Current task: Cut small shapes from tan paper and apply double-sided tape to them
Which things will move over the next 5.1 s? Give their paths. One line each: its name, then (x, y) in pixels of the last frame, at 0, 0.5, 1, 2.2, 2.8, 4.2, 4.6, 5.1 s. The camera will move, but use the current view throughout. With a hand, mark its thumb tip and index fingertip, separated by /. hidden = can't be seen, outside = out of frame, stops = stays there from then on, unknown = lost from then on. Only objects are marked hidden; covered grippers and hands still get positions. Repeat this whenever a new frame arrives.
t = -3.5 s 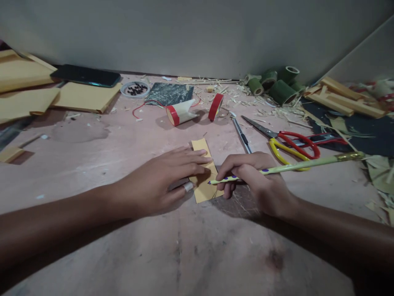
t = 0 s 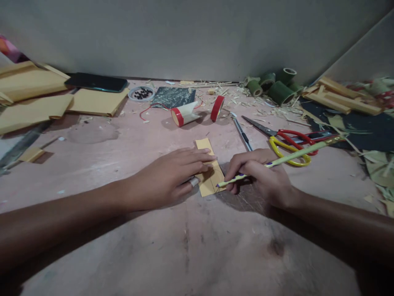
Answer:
tan paper piece with pencil outline: (211, 170) (209, 169) (207, 170) (196, 159) (191, 155) (163, 143) (175, 153) (180, 161)
yellow-green patterned pencil: (275, 163) (268, 175) (256, 190) (262, 190) (234, 164) stops
scissors with red and yellow handles: (280, 139) (280, 139) (280, 139) (280, 139) (277, 137) (275, 216) (274, 234) (273, 244)
left hand: (198, 180)/(214, 174) (195, 178)/(211, 161) (198, 156)/(192, 128) (207, 163)/(192, 192) (202, 158)/(189, 187) (182, 152)/(193, 197) (189, 168)/(187, 247) (193, 176)/(194, 267)
right hand: (238, 172)/(228, 183) (228, 147)/(225, 164) (223, 172)/(228, 174) (218, 173)/(226, 173) (272, 135)/(276, 134) (273, 258)/(246, 209) outside/(254, 259) (261, 286)/(253, 272)

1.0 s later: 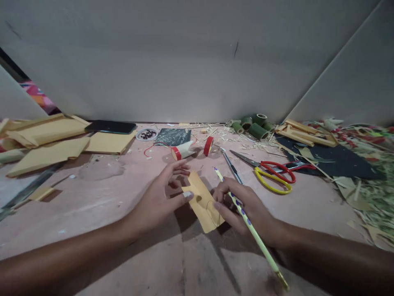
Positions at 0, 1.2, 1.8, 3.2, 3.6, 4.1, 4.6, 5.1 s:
tan paper piece with pencil outline: (203, 201) (193, 192) (189, 189) (169, 181) (178, 189) (181, 195) stops
yellow-green patterned pencil: (246, 219) (250, 218) (227, 194) stops
scissors with red and yellow handles: (263, 169) (263, 169) (261, 168) (263, 244) (259, 259) (254, 265) (251, 264) (250, 266)
left hand: (195, 189)/(190, 164) (202, 195)/(190, 224) (198, 190)/(187, 219) (182, 187)/(191, 227) (187, 200)/(186, 277) (191, 207)/outside (191, 207)/(193, 291) (193, 208)/(190, 287)
right hand: (217, 203)/(221, 205) (212, 204)/(219, 204) (257, 166)/(260, 166) (265, 288)/(240, 239) outside/(248, 292) outside outside/(237, 290) outside/(240, 289)

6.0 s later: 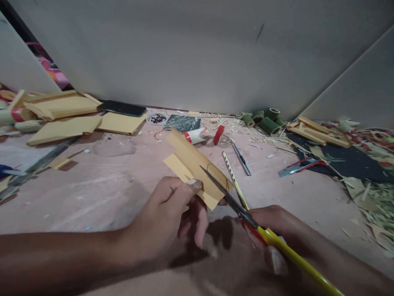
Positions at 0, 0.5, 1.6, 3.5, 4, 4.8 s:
tan paper piece with pencil outline: (197, 168) (195, 168) (196, 170) (222, 182) (222, 209) (238, 192)
scissors with red and yellow handles: (259, 230) (255, 228) (252, 226) (274, 217) (269, 216) (274, 171)
left hand: (203, 183)/(204, 242) (204, 180)/(205, 241) (200, 184)/(202, 242) (194, 164)/(194, 165) (226, 204)/(229, 216) (225, 195)/(215, 194)
right hand: (252, 267)/(255, 261) (247, 260)/(258, 267) (241, 254)/(252, 270) (269, 236)/(256, 233) (265, 234)/(268, 238) (265, 198)/(267, 188)

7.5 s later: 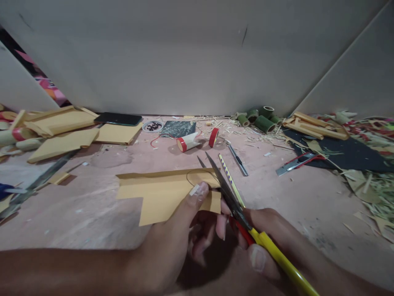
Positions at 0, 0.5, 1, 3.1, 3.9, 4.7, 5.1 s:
tan paper piece with pencil outline: (171, 194) (171, 194) (171, 193) (171, 190) (172, 184) stops
left hand: (211, 180)/(222, 214) (214, 181)/(221, 218) (208, 183)/(218, 228) (210, 181)/(221, 217) (209, 183)/(208, 202) (206, 179)/(212, 201) (203, 182)/(215, 218)

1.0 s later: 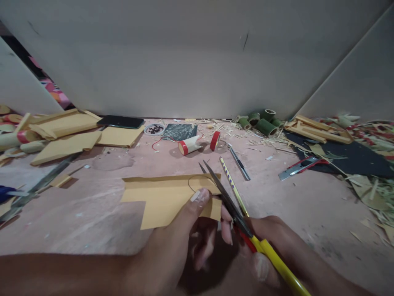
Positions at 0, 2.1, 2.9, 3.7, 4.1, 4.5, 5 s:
tan paper piece with pencil outline: (173, 198) (172, 195) (174, 189) (175, 189) stops
left hand: (210, 188)/(221, 236) (213, 186)/(224, 224) (212, 189)/(210, 208) (208, 184)/(215, 207) (205, 187)/(217, 225) (208, 186)/(217, 224) (202, 186)/(215, 217)
right hand: (248, 264)/(235, 266) (239, 260)/(250, 265) (239, 259)/(252, 263) unknown

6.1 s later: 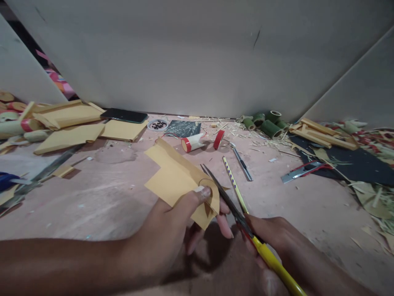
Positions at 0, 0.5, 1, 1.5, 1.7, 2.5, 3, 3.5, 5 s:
tan paper piece with pencil outline: (181, 179) (182, 181) (182, 183) (181, 179) (181, 177) (182, 174) (183, 173) (186, 171) (191, 166)
left hand: (213, 188)/(221, 209) (210, 186)/(220, 210) (217, 188)/(225, 210) (215, 188)/(224, 210) (214, 188)/(221, 212) (212, 192)/(217, 219) (207, 194)/(216, 217) (207, 198)/(209, 219) (201, 190)/(186, 215)
right hand: (237, 286)/(247, 263) (247, 293)/(253, 268) (246, 281)/(255, 268) (246, 284)/(257, 266) (247, 287)/(258, 274) (244, 286)/(256, 278) (240, 279)/(257, 282) (241, 281)/(258, 277) (246, 284)/(261, 273)

